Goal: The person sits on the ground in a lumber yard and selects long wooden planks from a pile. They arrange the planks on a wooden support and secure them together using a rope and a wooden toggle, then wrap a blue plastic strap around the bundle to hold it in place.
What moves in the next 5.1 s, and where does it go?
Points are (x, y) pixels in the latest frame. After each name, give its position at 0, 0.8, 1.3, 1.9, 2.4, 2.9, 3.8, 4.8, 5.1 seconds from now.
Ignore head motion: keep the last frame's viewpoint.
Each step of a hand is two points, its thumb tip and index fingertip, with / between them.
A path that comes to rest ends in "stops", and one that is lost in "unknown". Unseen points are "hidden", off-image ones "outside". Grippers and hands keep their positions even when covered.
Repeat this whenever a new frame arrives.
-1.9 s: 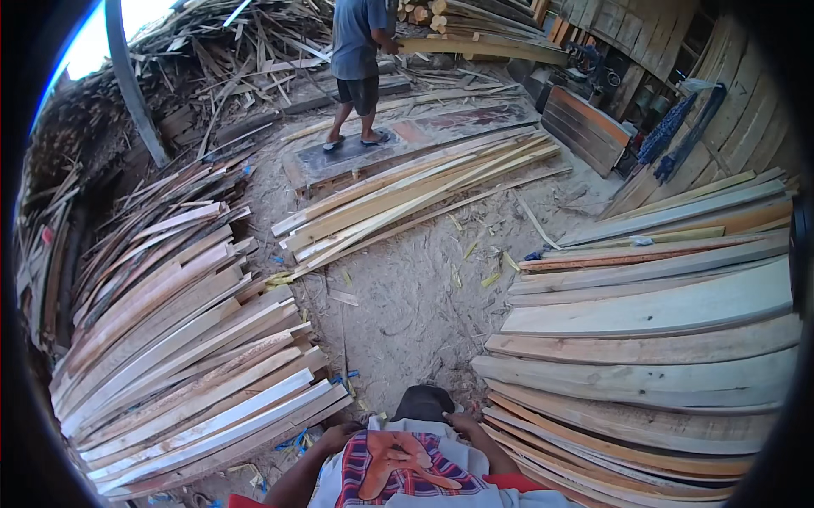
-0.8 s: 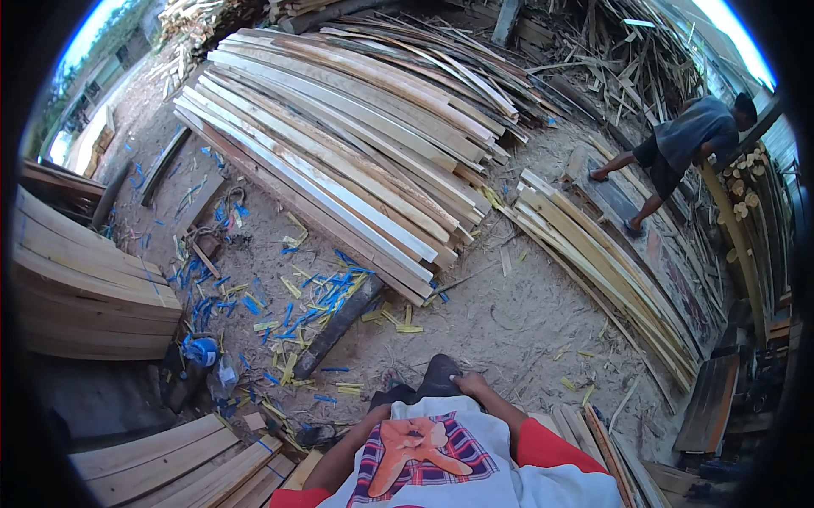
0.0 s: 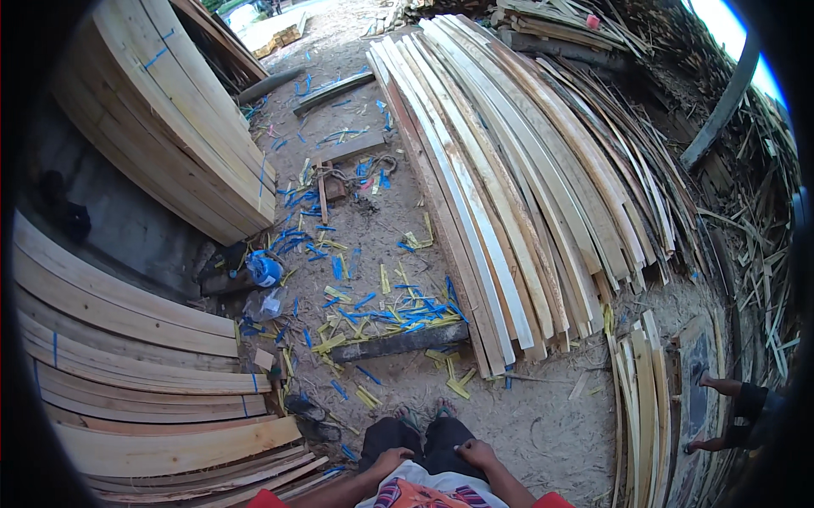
pinkish-brown wooden plank: (439, 218) (439, 218) (447, 256) (441, 289) (432, 291) (409, 274) (377, 262) stops
tan wooden plank with reddish patch: hidden hidden (467, 268) (467, 268) (467, 268) (467, 268) (467, 268) (444, 250) (418, 268)
left hand: (411, 460)/(411, 454) (375, 361)/(359, 350) (414, 339)/(411, 338) (465, 339)/(468, 338) (456, 345)/(460, 344) (425, 314)/(430, 317) (395, 369)/(404, 376) (441, 328)/(435, 325) (424, 321)/(436, 320)
right hand: (457, 450)/(466, 453) (507, 360)/(505, 363) (492, 379)/(490, 380) (492, 476)/(489, 477) (500, 480)/(495, 479) (484, 432)/(477, 430) (508, 366)/(510, 365) (485, 362)/(477, 363) (438, 379)/(431, 376)

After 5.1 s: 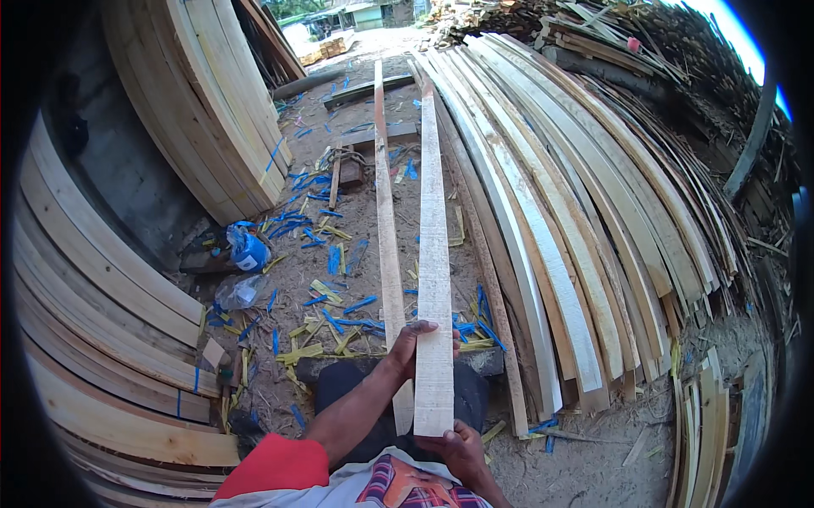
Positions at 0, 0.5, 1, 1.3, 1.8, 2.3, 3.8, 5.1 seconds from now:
pinkish-brown wooden plank: (387, 229) (387, 229) (387, 229) (387, 229) (387, 229) (385, 267) (385, 331) (383, 256)
tan wooden plank with reddish patch: (434, 248) (482, 280) (468, 309) (454, 292) (426, 287) (410, 263) (411, 327) (402, 251)
white plank with red stain: (509, 241) (509, 241) (509, 241) (509, 241) (509, 241) (509, 241) (509, 241) (490, 253)
left hand: (433, 326)/(454, 331) (486, 378)/(502, 382) (458, 358)/(483, 379) (444, 374)/(478, 392) (409, 298)/(418, 306) (408, 404)/(407, 413) (410, 412)/(400, 410) (375, 385)/(368, 382)
right hand: (447, 431)/(434, 425) outside/(496, 494) outside outside (463, 497)/(467, 482) (424, 404)/(434, 391) (419, 419)/(425, 425) (507, 427)/(512, 406)

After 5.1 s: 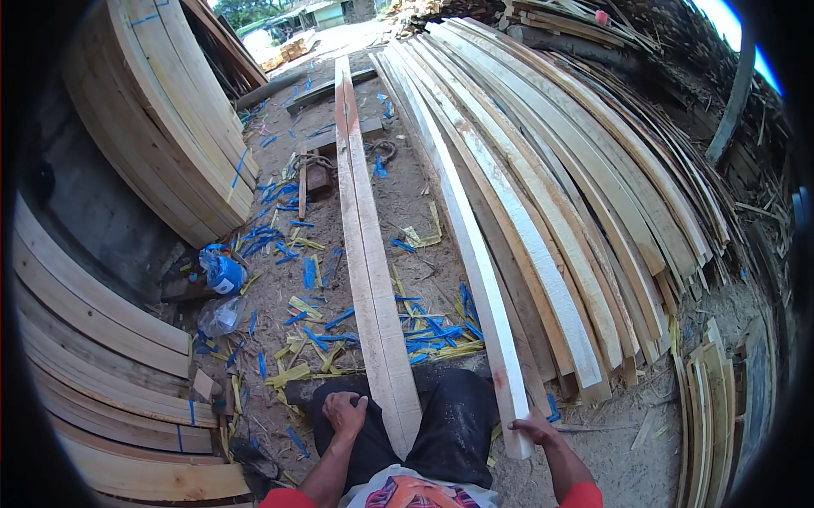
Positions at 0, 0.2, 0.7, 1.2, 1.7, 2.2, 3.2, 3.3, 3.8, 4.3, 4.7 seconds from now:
white plank with red stain: (473, 248) (459, 268) (449, 279) (467, 317) (463, 325) (428, 299) (388, 287) (387, 303) (392, 323) (375, 257) (372, 232)
left hand: (368, 402)/(360, 399) (419, 377)/(432, 374) (444, 351)/(481, 350) (487, 383)/(494, 383) (488, 414)/(498, 408) (460, 386)/(470, 386) (429, 386)/(389, 356) (423, 390)/(386, 362) (424, 405)/(389, 376) (420, 405)/(388, 381) (426, 410)/(392, 386)
right hand: (510, 430)/(513, 406) (516, 432)/(479, 425) (507, 430)/(440, 423) outside outside outside (430, 428)/(437, 427) (437, 437)/(439, 440) (446, 455)/(436, 454) (513, 395)/(514, 390) (569, 369)/(597, 345)

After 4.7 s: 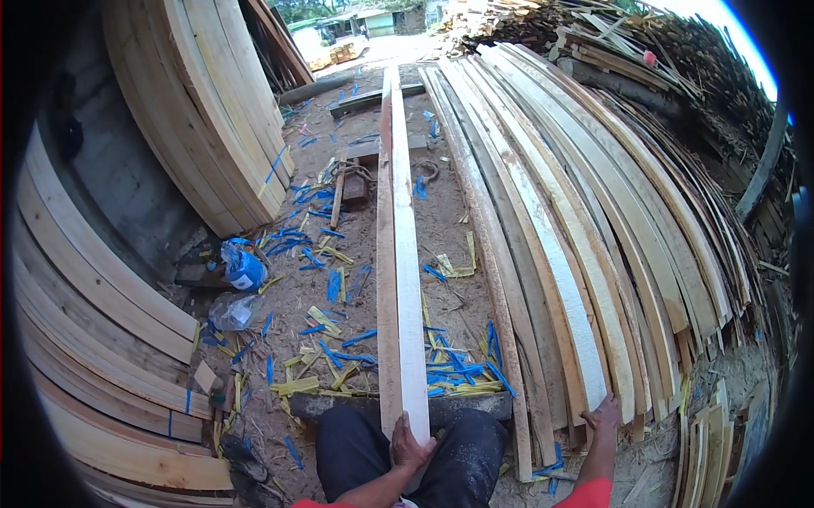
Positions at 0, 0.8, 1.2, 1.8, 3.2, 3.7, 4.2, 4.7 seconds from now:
white plank with red stain: (407, 254) (405, 299) (405, 299) (405, 299) (405, 299) (405, 299) (408, 297) (422, 333)
white plank with knots: (556, 260) (460, 305) (457, 305) (486, 332) (455, 344) (419, 329) (378, 300) (386, 344)
left hand: (433, 441)/(403, 413) (466, 404)/(473, 393) (460, 397)/(464, 390) (483, 403)/(492, 400) (473, 421)/(482, 422) (412, 310)/(427, 317) (401, 426)/(385, 412) (409, 438)/(384, 422)
right hand: (581, 417)/(612, 395) (489, 492)/(432, 480) (468, 497)/(433, 479) outside outside outside (391, 446)/(405, 436) (416, 410)/(431, 416)

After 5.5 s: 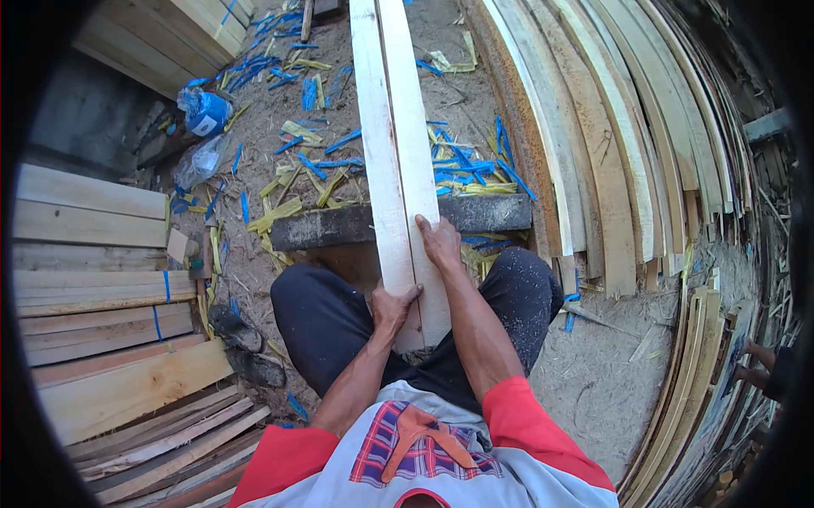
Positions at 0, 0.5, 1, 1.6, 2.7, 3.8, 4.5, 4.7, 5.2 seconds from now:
white plank with red stain: (413, 152) (398, 96) (385, 88) (396, 83) (396, 83) (396, 83) (396, 83) hidden hidden
white plank with knots: (380, 152) (368, 94) (358, 83) (364, 60) (365, 78) stops
yellowish plank with bark edge: (537, 140) (537, 140) (537, 140) (537, 140) (514, 127) (479, 155) (443, 99) (420, 86) (400, 95)
left hand: (420, 288)/(401, 276) (415, 285)/(397, 277) (408, 262)/(368, 266) (413, 269)/(377, 273) (511, 206)/(505, 205) (490, 252)/(505, 245) (438, 95)/(426, 94) (446, 125)/(398, 102) (432, 183)/(394, 142)
right hand: (418, 215)/(433, 220) (414, 218)/(426, 223) (416, 220)/(431, 226) (535, 230)/(564, 214) (513, 388)/(518, 359) (497, 441)/(505, 427) (467, 392)/(508, 338) (431, 305)/(472, 252) (450, 309)/(459, 309)

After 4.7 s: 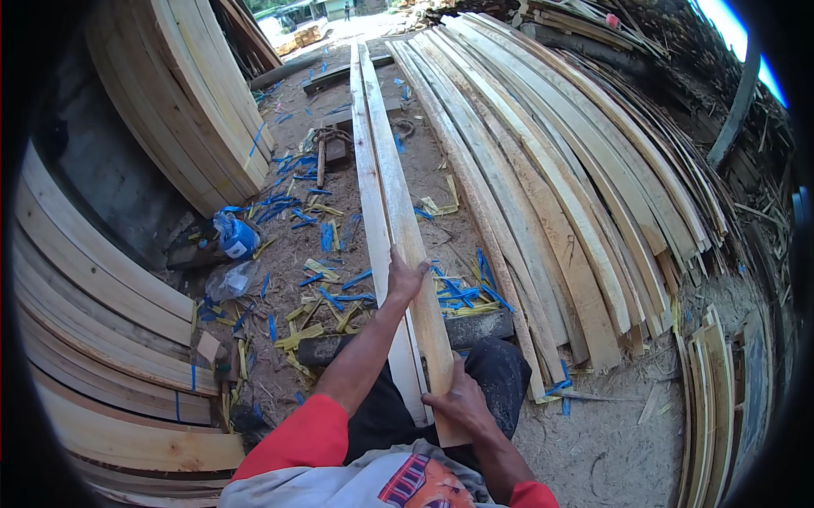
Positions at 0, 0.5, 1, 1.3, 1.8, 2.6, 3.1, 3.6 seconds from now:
yellowish plank with bark edge: (407, 235) (394, 241) (392, 234) (397, 251) (399, 229) (384, 220) stops
wide bark-speckled plank: (509, 241) (509, 241) (509, 241) (509, 241) (509, 241) (469, 243) (512, 248) (572, 231)
left hand: (429, 263)/(392, 247) (424, 310)/(392, 279) (423, 325)/(394, 295) (422, 332)/(395, 302) (423, 329)/(398, 302) (436, 293)/(407, 279) (469, 199)/(509, 200) outside
right hand: (428, 398)/(457, 357) (449, 409)/(458, 410) (447, 427)/(452, 427) (440, 433)/(435, 434) (522, 365)/(540, 358) (513, 343)/(504, 353) (593, 449)/(590, 435) (672, 414)/(730, 331)

